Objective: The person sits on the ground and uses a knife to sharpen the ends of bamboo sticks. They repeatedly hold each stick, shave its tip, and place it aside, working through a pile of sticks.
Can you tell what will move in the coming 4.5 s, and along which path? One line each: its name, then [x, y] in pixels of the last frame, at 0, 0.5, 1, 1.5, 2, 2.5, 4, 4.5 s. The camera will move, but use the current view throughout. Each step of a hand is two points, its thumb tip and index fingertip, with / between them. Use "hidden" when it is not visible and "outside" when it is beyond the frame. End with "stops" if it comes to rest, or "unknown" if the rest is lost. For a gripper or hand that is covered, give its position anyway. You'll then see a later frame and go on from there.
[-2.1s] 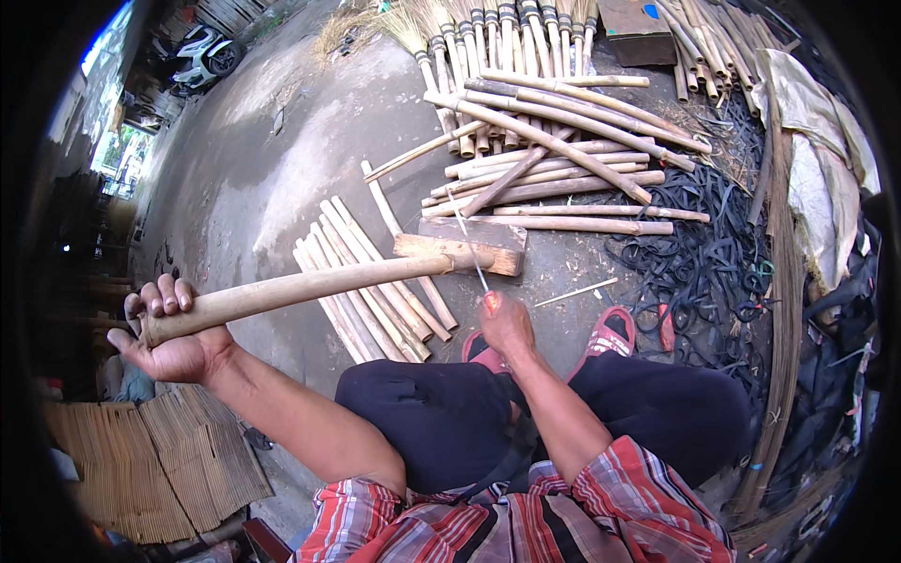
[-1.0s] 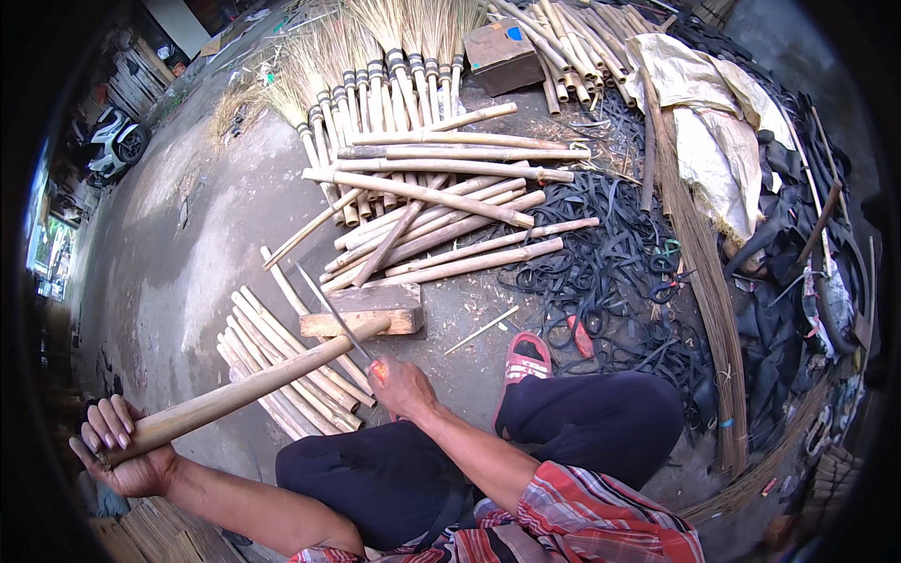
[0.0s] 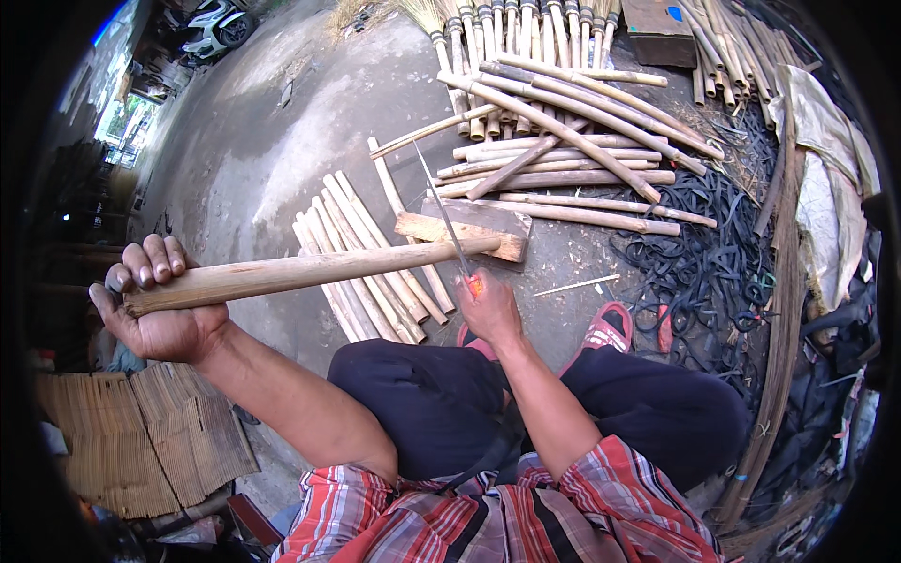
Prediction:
knife with orange handle: [453, 236] [451, 239] [449, 240] [453, 239] [480, 241] [449, 235] [504, 264] [500, 265]
pale bamboo stick: [321, 269] [323, 269] [318, 272] [322, 277] [317, 284] [311, 288] [348, 233] [375, 258]
left hand: [94, 289]/[130, 287] [98, 286]/[124, 272] [94, 285]/[121, 292] [85, 297]/[127, 342] [90, 297]/[130, 361] [90, 297]/[142, 380] [368, 234]/[374, 243] [369, 225]/[365, 230]
right hand: [455, 280]/[470, 284] [462, 287]/[475, 291] [461, 285]/[475, 288] [460, 281]/[475, 284] [483, 286]/[495, 286] [463, 291]/[476, 293] [514, 304]/[524, 307] [505, 305]/[512, 313]

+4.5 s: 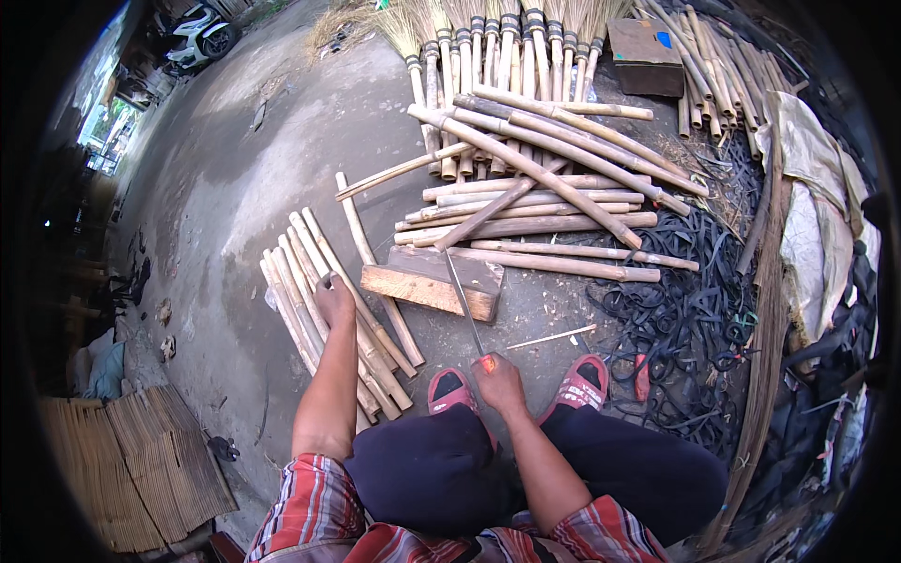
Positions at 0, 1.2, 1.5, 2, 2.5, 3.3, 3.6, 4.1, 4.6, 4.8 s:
knife with orange handle: [470, 320] [476, 306] [512, 288] [440, 301] [454, 304] [450, 308] [434, 300] [464, 302] [395, 302] [433, 294]
tan bamboo stick: [531, 167] [405, 39] [270, 180] [246, 315] [262, 335] [261, 333] [255, 339] [260, 327] stops
left hand: [335, 272]/[332, 276] [452, 49]/[432, 51] [269, 130]/[270, 143] [62, 341]/[84, 267] [72, 376]/[89, 303] [73, 403]/[78, 309] [76, 411]/[69, 319] [69, 409]/[89, 317] [77, 413]/[83, 320] [79, 416]/[84, 329]
right hand: [476, 362]/[483, 368] [472, 349]/[475, 356] [492, 327]/[492, 338] [454, 351]/[465, 352] [453, 347]/[465, 352] [450, 347]/[463, 351] [441, 349]/[451, 349] [451, 340]/[463, 345] [425, 348]/[437, 346] [442, 343]/[457, 346]

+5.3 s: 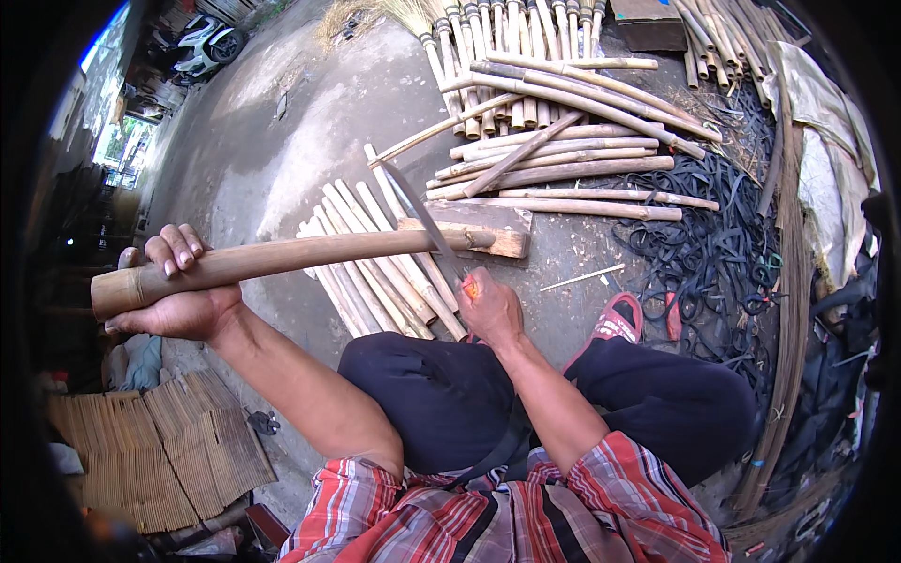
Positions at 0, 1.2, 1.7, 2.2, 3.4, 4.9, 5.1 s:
knife with orange handle: [438, 239] [477, 246] [485, 242] [438, 243] [485, 235] [515, 254] [513, 253]
tan bamboo stick: [301, 253] [305, 242] [311, 256] [303, 248] [308, 255] [406, 265] [407, 257]
left hand: [115, 347]/[136, 248] [104, 304]/[139, 224] [101, 333]/[134, 253] [107, 323]/[131, 237] [115, 310]/[144, 240] [399, 214]/[389, 214] [470, 191]/[456, 185]
right hand: [462, 288]/[473, 284] [483, 291]/[492, 295] [489, 286]/[496, 290] [461, 291]/[473, 290] [490, 281]/[500, 287] [512, 296]/[517, 304] [511, 299]/[513, 310]

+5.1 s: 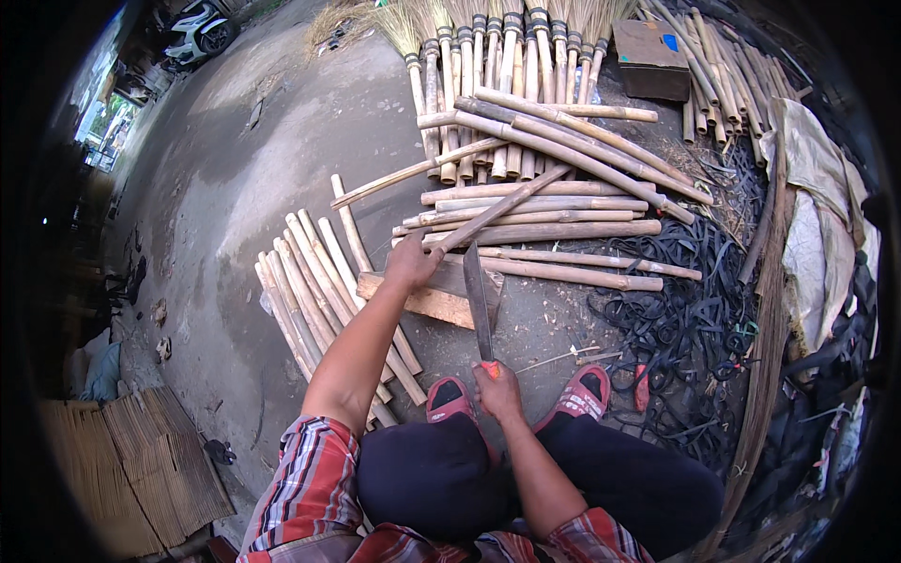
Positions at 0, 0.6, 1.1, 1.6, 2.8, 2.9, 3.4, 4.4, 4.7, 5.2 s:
knife with orange handle: [480, 317] [528, 294] [510, 283] [470, 322] [506, 334] [520, 324] [551, 320] [548, 324] [555, 324] [558, 328]
dark brown bamboo stick: [498, 208] [411, 227] [391, 384] [460, 440] [455, 396] [431, 323] [408, 257] [325, 303] [336, 312] hidden
left hand: [440, 246]/[425, 236] [255, 246]/[275, 246] [198, 207]/[257, 232] [226, 262]/[261, 305] [236, 248]/[310, 217] [376, 236]/[381, 207] [434, 281]/[435, 266] [309, 269]/[315, 268] [338, 312]/[324, 308] [424, 249]/[414, 227]
right hand: [475, 367]/[477, 376] [502, 337]/[502, 346] [497, 350]/[508, 346] [464, 377]/[475, 378] [488, 373]/[492, 378] [500, 366]/[503, 372] [530, 363]/[531, 372] [533, 360]/[530, 377] [536, 363]/[530, 378] [534, 368]/[529, 379]

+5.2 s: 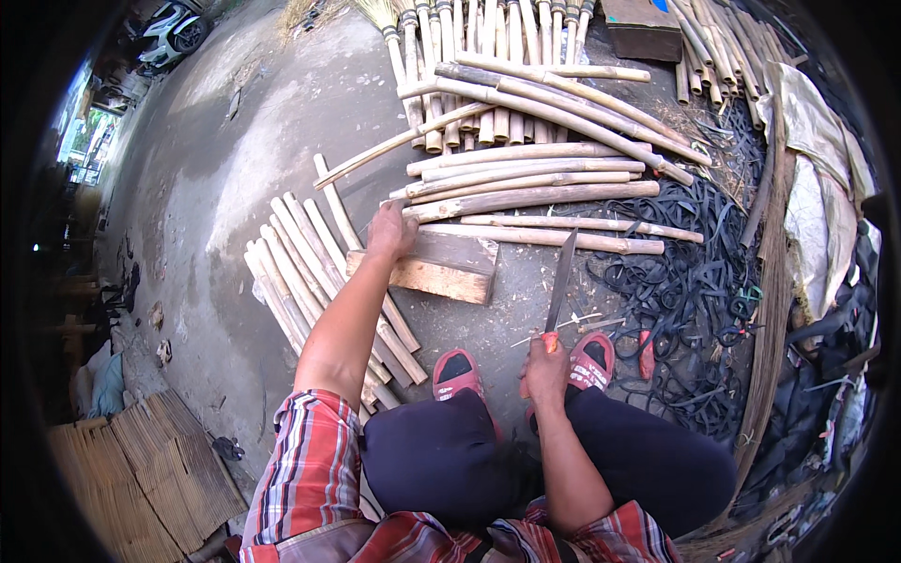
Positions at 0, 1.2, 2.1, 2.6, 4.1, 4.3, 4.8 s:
knife with orange handle: [558, 296] [570, 311] stops
thick weathered bamboo stick: [528, 197] [538, 202] [397, 167] [316, 283] [323, 296] [313, 285] [259, 231]
left hand: [413, 222]/[401, 200] [433, 244]/[425, 215] [360, 303]/[390, 307] [360, 343]/[354, 347] [326, 297]/[340, 308] [339, 300]/[338, 307] [285, 285]/[289, 264]
right hand: [534, 339]/[531, 350] [546, 336]/[540, 346] [548, 328]/[542, 336] [553, 329]/[547, 336] [544, 343]/[542, 348] [546, 341]/[542, 347] [546, 331]/[540, 340]

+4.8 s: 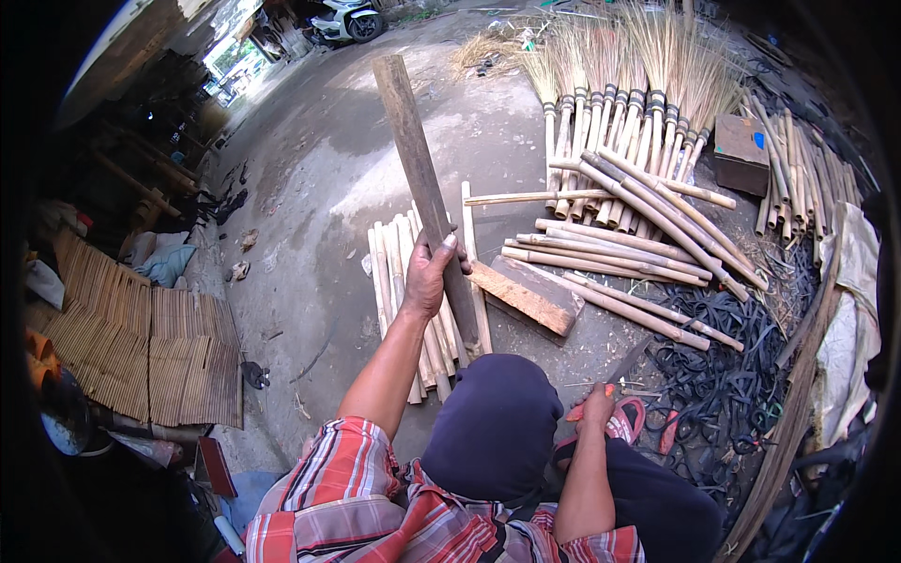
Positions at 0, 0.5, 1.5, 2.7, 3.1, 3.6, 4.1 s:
thick weathered bamboo stick: [429, 204] [476, 282] [491, 327] [345, 254] [411, 289] [424, 286] [405, 280]
left hand: [451, 240]/[453, 232] [467, 249]/[467, 211] [540, 317]/[517, 319] [278, 277]/[268, 289] [389, 346]/[411, 354] [420, 343]/[429, 352] [396, 328]/[393, 333]

